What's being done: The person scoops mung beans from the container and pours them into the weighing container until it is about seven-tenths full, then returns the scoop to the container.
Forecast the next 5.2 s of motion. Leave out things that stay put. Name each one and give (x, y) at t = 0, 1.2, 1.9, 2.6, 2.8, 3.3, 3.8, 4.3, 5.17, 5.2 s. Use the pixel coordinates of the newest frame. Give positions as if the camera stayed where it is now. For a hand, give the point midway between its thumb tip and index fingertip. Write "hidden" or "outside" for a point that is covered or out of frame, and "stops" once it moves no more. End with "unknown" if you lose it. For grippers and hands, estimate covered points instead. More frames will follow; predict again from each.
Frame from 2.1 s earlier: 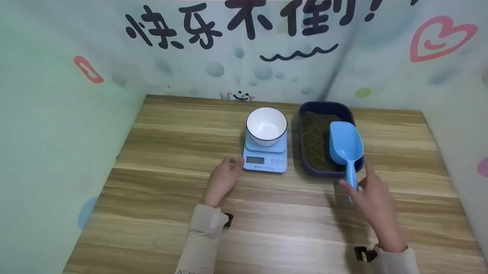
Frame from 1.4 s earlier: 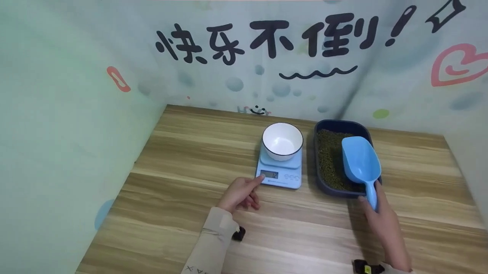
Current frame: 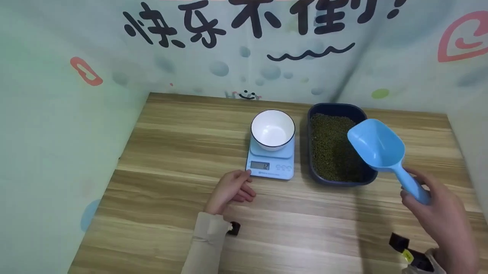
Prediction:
light blue plastic scoop: (381, 151) (358, 164) (361, 160) (340, 143) (335, 136) (332, 133) (331, 134) (331, 131) (334, 134) (334, 134)
right hand: (400, 174) (377, 171) (377, 163) (349, 143) (344, 138) (341, 141) (339, 146) (338, 150) (343, 152) (343, 152)

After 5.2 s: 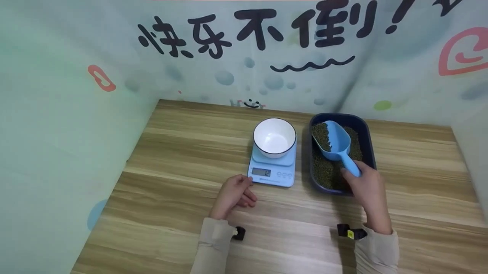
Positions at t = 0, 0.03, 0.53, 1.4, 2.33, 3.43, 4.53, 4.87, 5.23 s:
light blue plastic scoop: (334, 143) (334, 143) (341, 141) (348, 133) (337, 129) (309, 132) (307, 138) stops
right hand: (343, 161) (343, 161) (351, 158) (358, 155) (353, 152) (334, 151) (326, 152) stops

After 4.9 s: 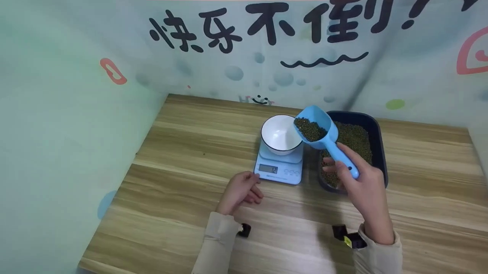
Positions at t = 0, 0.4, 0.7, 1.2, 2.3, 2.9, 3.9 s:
light blue plastic scoop: (319, 132) (317, 134) (316, 134) (315, 134) (315, 134) (313, 132) (309, 130)
right hand: (335, 148) (332, 149) (331, 149) (328, 150) (326, 151) (323, 152) (320, 152)

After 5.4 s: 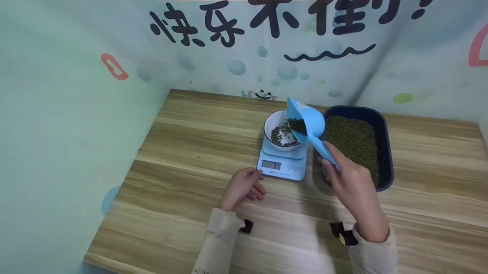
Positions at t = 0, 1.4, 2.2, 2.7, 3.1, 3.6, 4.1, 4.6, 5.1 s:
light blue plastic scoop: (308, 126) (304, 125) (314, 119) (347, 124) (377, 151) (379, 166) (371, 161) (363, 153) (356, 145)
right hand: (323, 147) (321, 149) (337, 145) (375, 146) (412, 152) (407, 154) (394, 153) (385, 154) (375, 152)

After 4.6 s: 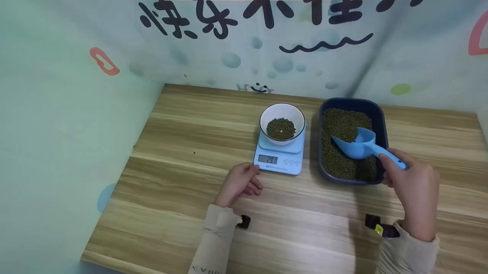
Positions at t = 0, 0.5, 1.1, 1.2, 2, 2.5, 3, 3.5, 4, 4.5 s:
light blue plastic scoop: (360, 145) (353, 138) (345, 129) (345, 129) (344, 131) (343, 130) (345, 135) (355, 138) (356, 136) (358, 134)
right hand: (382, 147) (372, 145) (361, 146) (360, 148) (355, 155) (350, 150) (355, 151) (367, 153) (368, 150) (371, 149)

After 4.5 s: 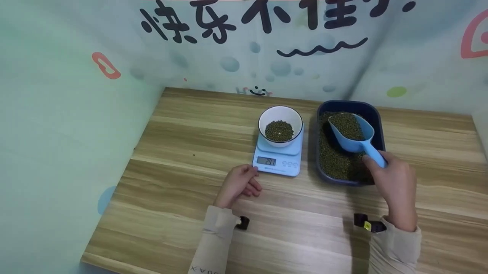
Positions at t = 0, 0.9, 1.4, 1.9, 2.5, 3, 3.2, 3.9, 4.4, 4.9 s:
light blue plastic scoop: (355, 135) (364, 124) (369, 119) (376, 115) (374, 113) (348, 118) (337, 121) (321, 121) (313, 120) (310, 122)
right hand: (367, 150) (379, 145) (386, 143) (392, 144) (392, 145) (368, 143) (359, 144) (341, 139) (332, 137) (326, 136)

